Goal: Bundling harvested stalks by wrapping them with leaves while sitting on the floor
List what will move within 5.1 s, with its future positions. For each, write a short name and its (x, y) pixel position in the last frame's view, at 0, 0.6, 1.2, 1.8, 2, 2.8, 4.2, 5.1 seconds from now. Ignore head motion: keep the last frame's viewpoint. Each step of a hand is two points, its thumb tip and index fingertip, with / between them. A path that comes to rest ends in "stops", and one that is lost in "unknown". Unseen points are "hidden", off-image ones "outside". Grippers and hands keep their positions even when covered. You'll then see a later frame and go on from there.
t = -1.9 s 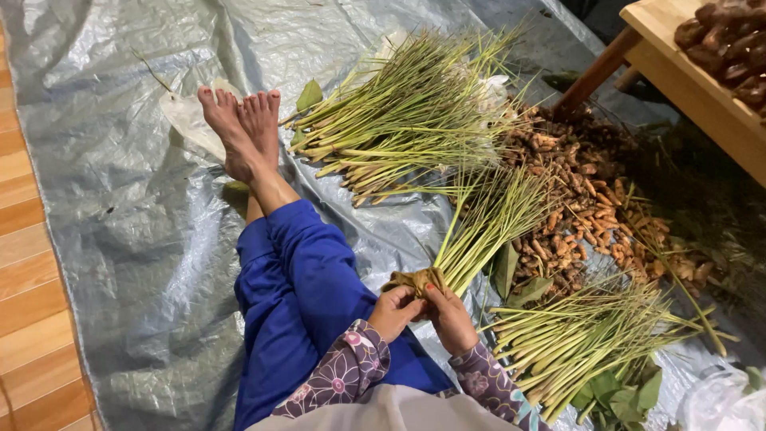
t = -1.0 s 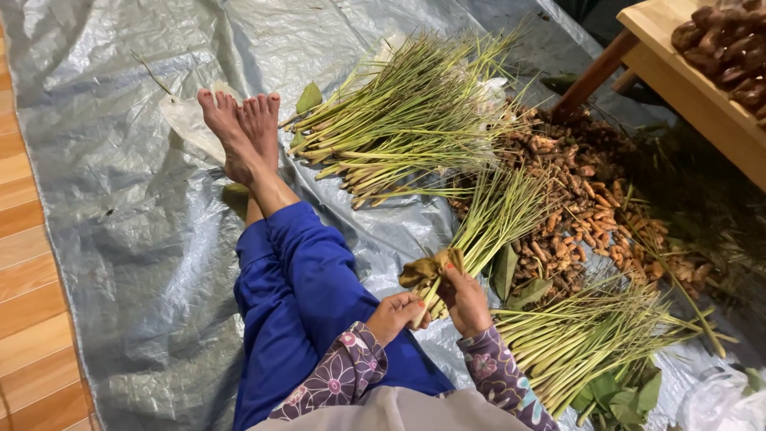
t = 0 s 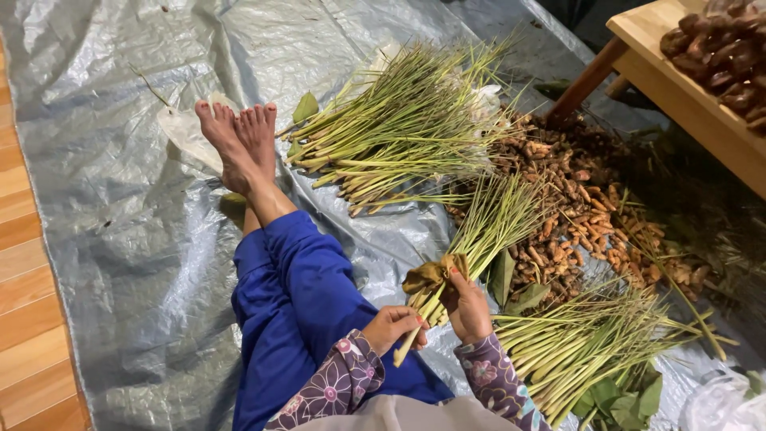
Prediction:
yellow-brown cloth: (436, 275) (432, 277) (440, 272) (449, 267) (457, 261) (468, 256) (500, 247) (446, 306)
lemongrass stalk with pale base: (440, 285) (433, 296) (430, 307) (428, 310) (428, 310) (428, 312) (432, 314) (418, 288)
left hand: (421, 319)/(426, 329) (421, 314)/(424, 323) (422, 322)/(420, 333) (421, 328)/(414, 339) (419, 328)/(415, 339) (412, 331)/(408, 341) (412, 332)/(410, 340) (413, 297)/(416, 304)
right hand: (453, 271)/(442, 269) (446, 276)/(438, 274) (456, 270)/(448, 267) (466, 263)/(459, 259) (476, 260)/(468, 255) (490, 255)/(482, 255) (528, 251)/(517, 252) (459, 286)/(452, 287)

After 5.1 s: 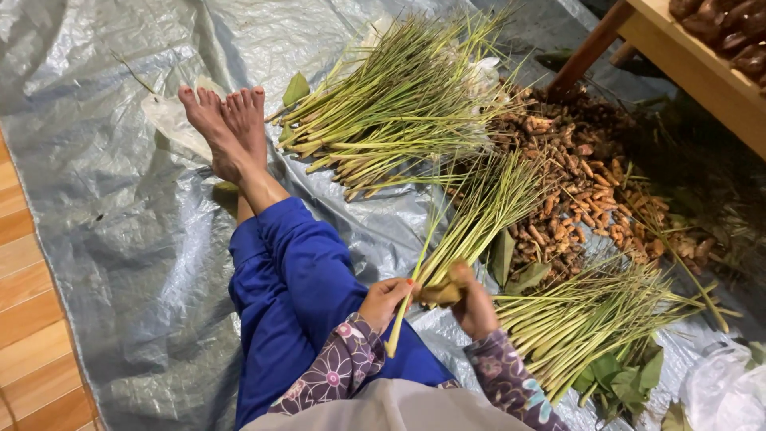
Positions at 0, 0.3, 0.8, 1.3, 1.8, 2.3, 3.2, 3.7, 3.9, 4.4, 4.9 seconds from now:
yellow-brown cloth: (444, 289) (423, 302) (468, 261) (474, 260) (492, 349) (493, 308) (503, 352) (499, 338) (502, 337) (499, 329) (499, 328)
lemongrass stalk with pale base: (416, 271) (420, 273) (464, 242) hidden hidden hidden hidden hidden hidden hidden hidden
left hand: (411, 280)/(414, 287) (418, 284)/(420, 281) (403, 278)/(399, 264) (406, 281)/(402, 264) (400, 280)/(398, 261) (405, 286)/(405, 268) (406, 285)/(409, 271) (407, 286)/(409, 271) stops
right hand: (457, 268)/(450, 269) (424, 274)/(423, 269) (472, 239)/(475, 235) (470, 247)/(478, 248) (484, 330)/(488, 330) (493, 302)/(498, 292) (510, 322)/(511, 321) (515, 311)/(519, 318) (520, 311)/(523, 315) (509, 301)/(517, 311) (511, 305)/(507, 317)

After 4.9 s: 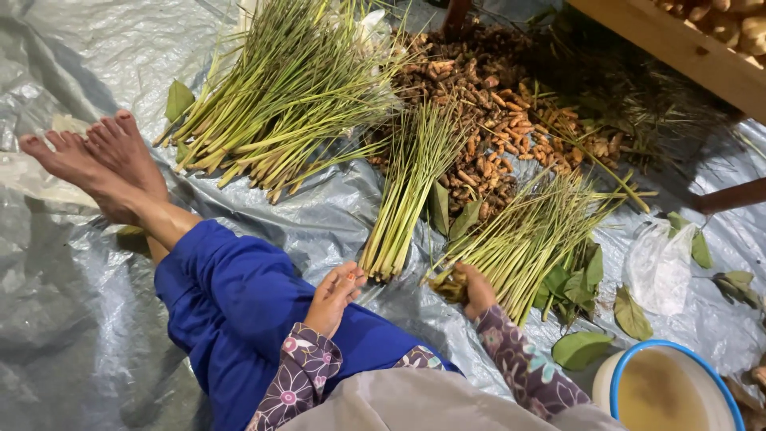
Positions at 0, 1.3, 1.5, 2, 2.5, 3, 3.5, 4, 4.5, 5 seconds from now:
yellow-brown cloth: (451, 286) (346, 258) (354, 305) (370, 297) (371, 298) (362, 251) (339, 266) (341, 265) (354, 234) (355, 261)
lemongrass stalk with brownish base: (475, 248) (357, 209) (356, 211) (345, 208) (342, 205) (348, 203) (357, 197) (360, 205) (369, 212) (360, 204)
left hand: (352, 278)/(353, 265) (354, 279)/(357, 273) (356, 274)/(360, 272) (354, 272)/(355, 268) (351, 272)/(351, 269) (356, 272)/(356, 267) (357, 280)/(355, 271) (361, 278)/(361, 274) (362, 280)/(367, 280) (359, 272)/(359, 272)
right hand: (454, 262)/(456, 273) (343, 296)/(337, 279) (358, 287)/(341, 275) (388, 251)/(380, 247) (379, 299)/(379, 295) (372, 264)/(374, 265) (349, 274)/(343, 274) (355, 261)/(345, 258) (368, 226)/(355, 235) (369, 264)/(369, 265)

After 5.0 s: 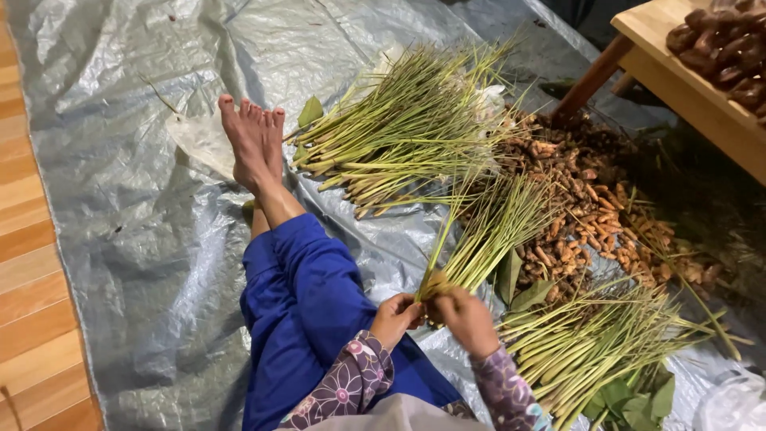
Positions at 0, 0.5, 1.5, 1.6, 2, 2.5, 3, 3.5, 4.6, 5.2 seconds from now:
yellow-brown cloth: (433, 290) (415, 292) (422, 288) (424, 286) (433, 280) (448, 273) (439, 279) (436, 279) (468, 252) (480, 241)
lemongrass stalk with brownish base: (442, 242) (440, 246) (442, 254) (441, 257) (442, 269) (446, 280) (439, 287) (437, 289) (441, 297) (443, 297)
left hand: (421, 304)/(421, 304) (423, 310)/(423, 307) (426, 314)/(428, 313) (427, 314)/(429, 313) (429, 321)/(430, 320) (429, 327)/(435, 329) (423, 312)/(427, 316) (426, 315)/(429, 318) (429, 327)/(427, 333) (429, 330)/(426, 333)
right hand: (441, 298)/(438, 299) (422, 296)/(416, 300) (429, 282)/(424, 292) (431, 282)/(427, 293) (444, 273)/(439, 280) (459, 265)/(447, 266) (450, 273)/(435, 281) (445, 268)/(438, 282) (478, 242)/(469, 244) (489, 233)/(479, 234)

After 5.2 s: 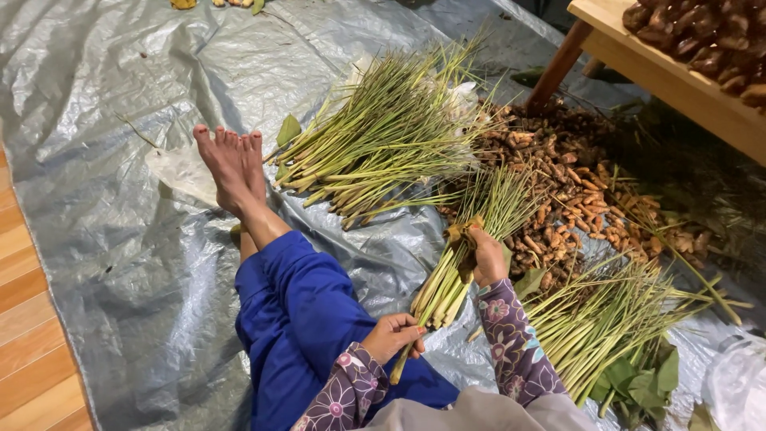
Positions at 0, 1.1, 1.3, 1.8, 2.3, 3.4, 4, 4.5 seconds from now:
yellow-brown cloth: (464, 237) (481, 224) (482, 225) (531, 221) (473, 296) (437, 289) (421, 315) (437, 290)
lemongrass stalk with brownish base: (436, 297) (433, 293) (433, 293) (427, 297) (419, 279) (433, 293) (434, 278) (446, 277)
left hand: (424, 331)/(422, 335) (415, 325)/(414, 329) (415, 325)/(413, 330) (410, 315)/(411, 323) (412, 311)/(411, 303) (424, 326)/(425, 308) (423, 316)/(425, 305) (417, 316)/(420, 307)
right hand: (474, 228)/(464, 230) (490, 214)/(482, 216) (492, 213)/(483, 214) (541, 213)/(538, 213) (488, 274)/(474, 282) (441, 269)/(436, 271) (416, 308)/(411, 306) (447, 268)/(435, 274)

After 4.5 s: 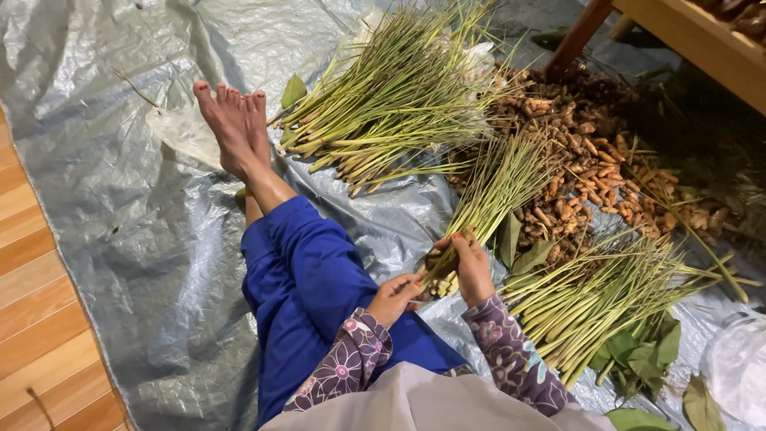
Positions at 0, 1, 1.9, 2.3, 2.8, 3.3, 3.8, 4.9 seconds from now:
yellow-brown cloth: (443, 259) (424, 275) (428, 265) (432, 262) (442, 260) (444, 268) (436, 267) (436, 255)
lemongrass stalk with brownish base: (452, 245) (443, 240) (438, 218) (451, 229) (440, 214) (439, 214) (442, 216) (446, 220)
left hand: (421, 284)/(424, 276) (422, 283)/(420, 271) (421, 275)/(418, 265) (424, 285)/(421, 273) (417, 276)/(414, 266) (417, 275)/(414, 265) (417, 276)/(414, 264) (425, 284)/(420, 274)
right hand: (454, 236)/(441, 243) (419, 280)/(438, 244) (427, 271)/(418, 275) (425, 266)/(426, 267) (425, 274)/(423, 272) (439, 261)/(437, 272) (419, 272)/(424, 268) (431, 253)/(428, 250)

